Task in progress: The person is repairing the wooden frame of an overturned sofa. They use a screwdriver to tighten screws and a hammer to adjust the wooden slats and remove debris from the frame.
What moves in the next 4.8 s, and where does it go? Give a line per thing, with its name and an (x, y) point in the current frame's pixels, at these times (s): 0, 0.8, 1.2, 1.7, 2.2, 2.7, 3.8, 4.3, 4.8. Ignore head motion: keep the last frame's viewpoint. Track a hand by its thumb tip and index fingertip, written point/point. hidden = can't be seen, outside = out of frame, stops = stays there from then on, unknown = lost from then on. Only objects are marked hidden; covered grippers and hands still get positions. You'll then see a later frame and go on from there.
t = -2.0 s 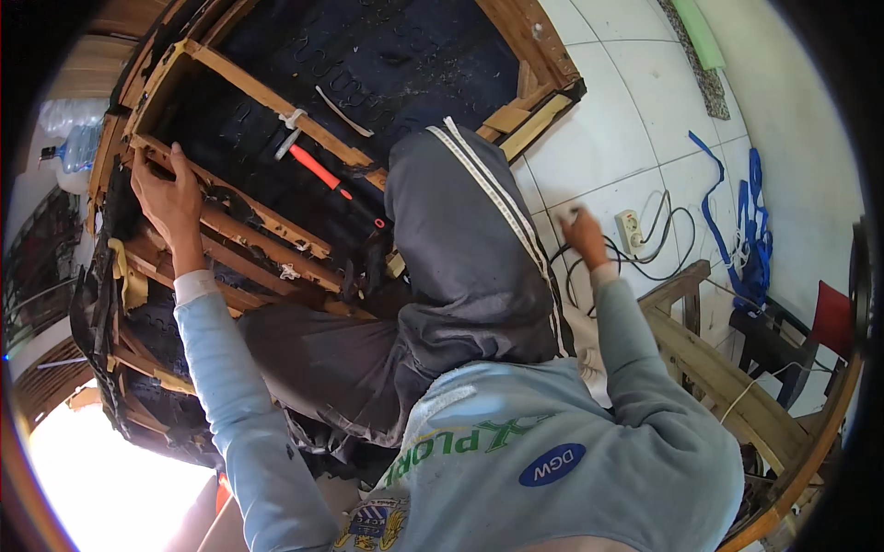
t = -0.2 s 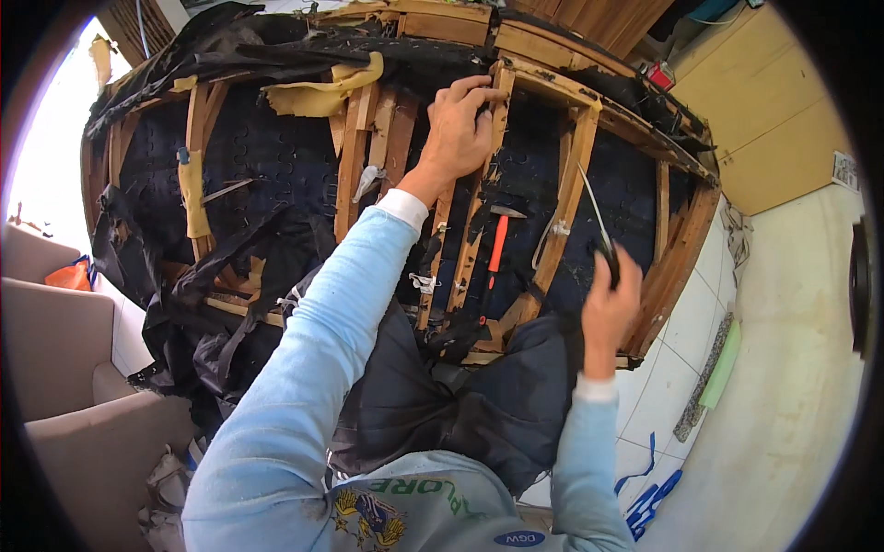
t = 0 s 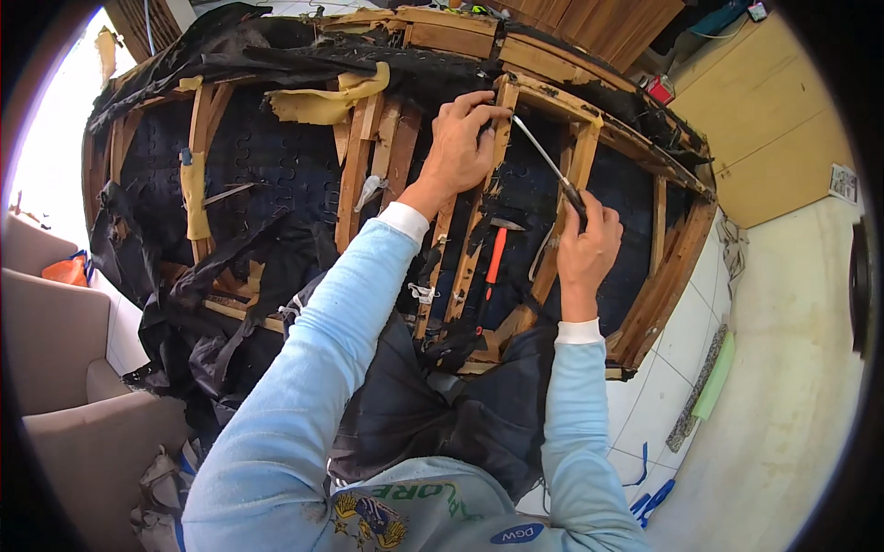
black-handled flathead screwdriver: (555, 170) (549, 173) (551, 159) (561, 158) (560, 160) (562, 156) (516, 187) (517, 192) (527, 179)
left hand: (489, 129)/(506, 111) (488, 127)/(505, 114) (489, 127)/(506, 112) (488, 126)/(505, 112) (486, 126)/(503, 112) (485, 126)/(503, 111) (490, 124)/(496, 95) (511, 135)/(498, 109) (507, 123)/(501, 105)
right hand: (572, 205)/(583, 194) (561, 206)/(572, 196) (570, 190)/(579, 177) (587, 189)/(594, 172) (585, 191)/(592, 175) (589, 184)/(594, 167) (512, 219)/(526, 199) (518, 218)/(515, 204) (524, 217)/(534, 192)

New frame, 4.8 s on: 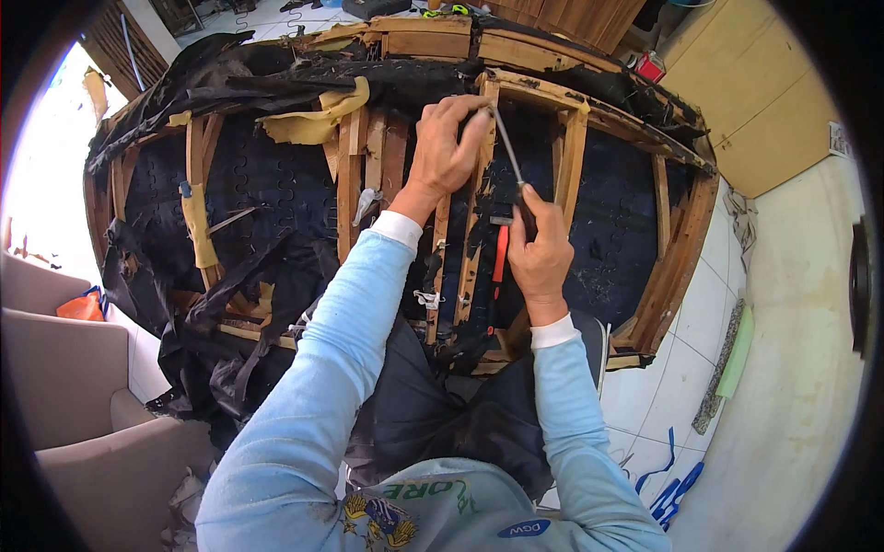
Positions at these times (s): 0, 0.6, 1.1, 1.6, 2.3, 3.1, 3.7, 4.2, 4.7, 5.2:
black-handled flathead screwdriver: (518, 174) (535, 207) (533, 196) (536, 195) (500, 202) (499, 211) (507, 221) (505, 210) (505, 203) (503, 194)
left hand: (491, 120)/(483, 103) (503, 155)/(503, 126) (495, 140)/(490, 131) (492, 146)/(490, 136) (465, 113)/(468, 118) (490, 166)/(473, 131) (492, 160)/(472, 129) stops
right hand: (520, 212)/(526, 187) (527, 244)/(543, 220) (525, 230)/(538, 208) (521, 226)/(532, 205) (500, 241)/(506, 213) (501, 244)/(504, 225) (519, 240)/(502, 218) (502, 237)/(513, 211) (498, 225)/(505, 221) (493, 214)/(508, 203)

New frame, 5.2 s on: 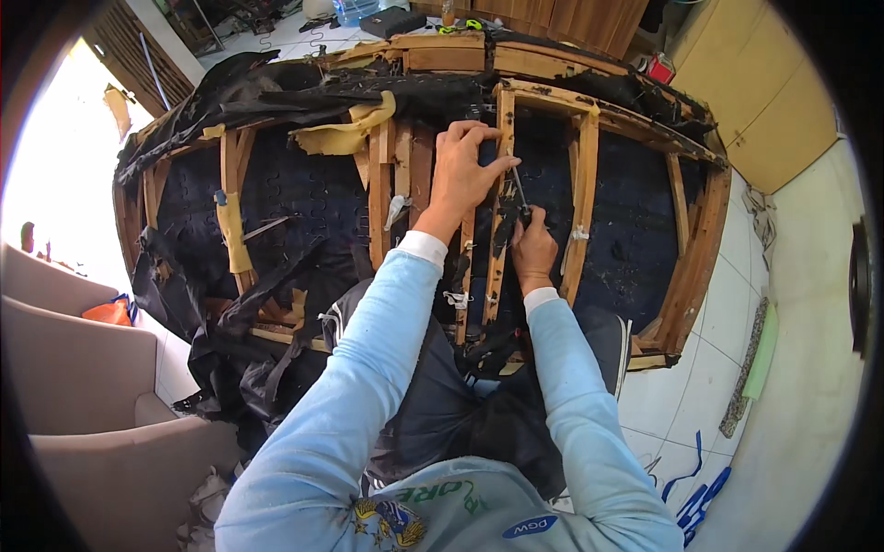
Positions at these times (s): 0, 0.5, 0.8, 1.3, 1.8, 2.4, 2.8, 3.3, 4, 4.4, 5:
left hand: (511, 162)/(494, 135) (498, 143)/(485, 122) (480, 149)/(495, 123) (487, 159)/(504, 143) (487, 158)/(504, 142) (488, 158)/(504, 144) (506, 150)/(496, 144) (501, 146)/(435, 137) (508, 153)/(441, 144) (503, 151)/(438, 149) (505, 144)/(461, 124)
right hand: (515, 220)/(529, 209) (519, 243)/(523, 239) (518, 239)/(514, 237) (520, 231)/(513, 230) (519, 231)/(508, 230) (524, 223)/(527, 216) (518, 235)/(515, 242) (518, 229)/(528, 226) (519, 213)/(529, 201) (514, 236)/(521, 216) (524, 227)/(533, 210)

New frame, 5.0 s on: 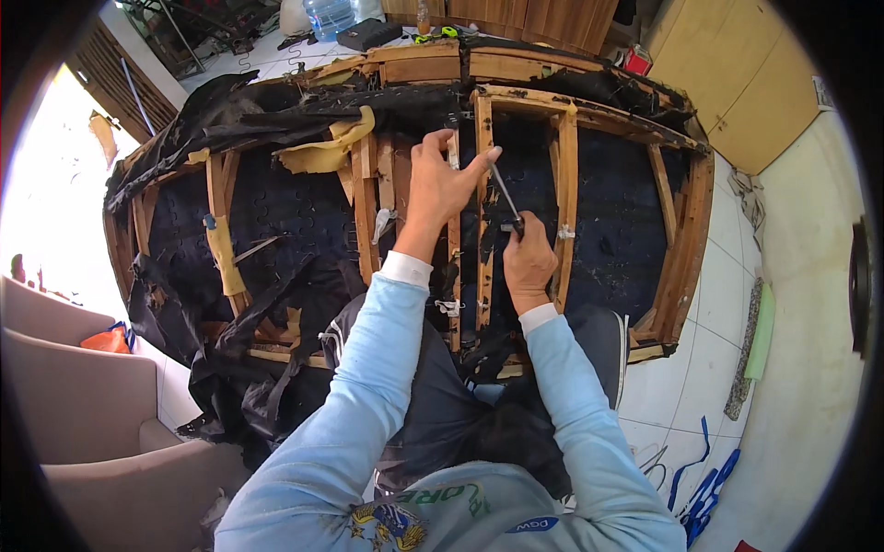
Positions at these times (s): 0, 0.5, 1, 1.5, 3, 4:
black-handled flathead screwdriver: (512, 207) (507, 227) (541, 229) (543, 219) (509, 235) (508, 243)
left hand: (490, 149)/(446, 131) (481, 153)/(486, 155) (498, 184)/(500, 160) (479, 178)/(481, 160) (450, 129)/(436, 120) (513, 190)/(482, 182)
right hand: (514, 230)/(523, 212) (515, 255)/(529, 243) (542, 249)/(538, 252) (545, 239)/(542, 239) (517, 251)/(507, 258) (514, 252)/(492, 259)

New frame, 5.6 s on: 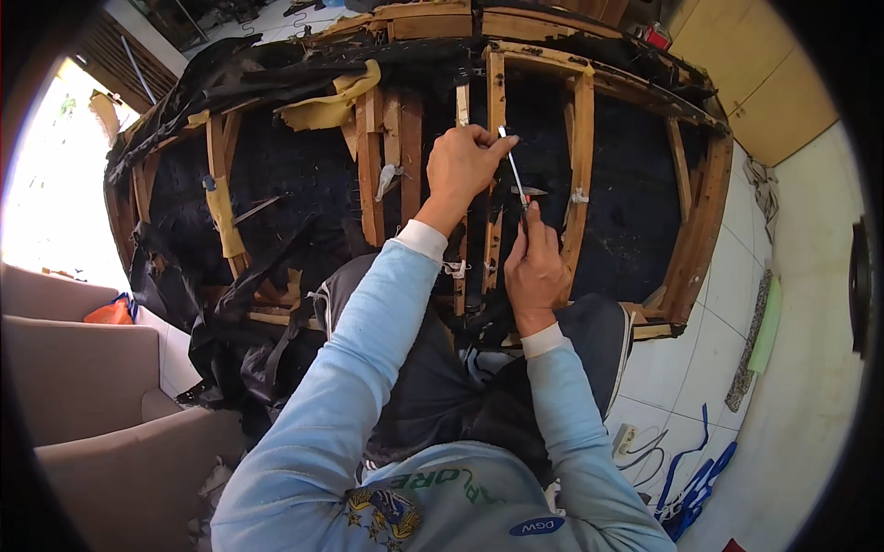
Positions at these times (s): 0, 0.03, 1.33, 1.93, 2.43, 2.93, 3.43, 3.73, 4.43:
black-handled flathead screwdriver: (521, 190) (522, 191) (530, 191) (535, 192) (548, 180) (558, 163) (564, 154) (562, 164) (559, 181)
left hand: (514, 139)/(487, 150) (515, 139)/(487, 150) (507, 138)/(485, 104) (526, 150)/(478, 109) (531, 146)/(473, 111) (530, 143)/(472, 127) (531, 142)/(475, 128) (531, 142)/(475, 129) (520, 141)/(477, 129)
right hand: (519, 229)/(529, 205) (519, 228)/(530, 204) (537, 225)/(543, 211) (543, 221)/(549, 204) (559, 204)/(568, 190) (575, 176)/(578, 178) (579, 160)/(583, 173) (578, 164)/(586, 191) (581, 197)/(566, 190)

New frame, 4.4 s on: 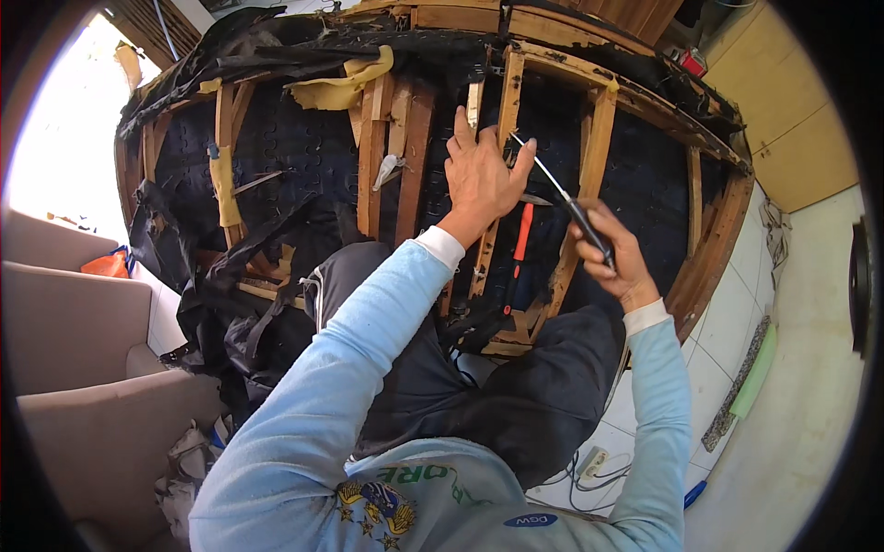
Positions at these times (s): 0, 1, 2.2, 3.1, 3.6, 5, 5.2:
black-handled flathead screwdriver: (565, 196) (533, 191) (531, 246) (527, 238) (527, 241) (529, 253) (532, 253)
left hand: (531, 148)/(489, 129) (516, 142)/(493, 125) (527, 199)/(499, 207) (525, 190)/(503, 204) (523, 180)/(513, 197) (496, 181)/(479, 187) (501, 199)/(482, 193)
right hand: (585, 215)/(571, 206) (545, 233)/(551, 213) (535, 280)/(539, 259) (528, 273)/(531, 253) (543, 268)/(541, 246) (528, 287)/(534, 279) (531, 284)/(537, 276)

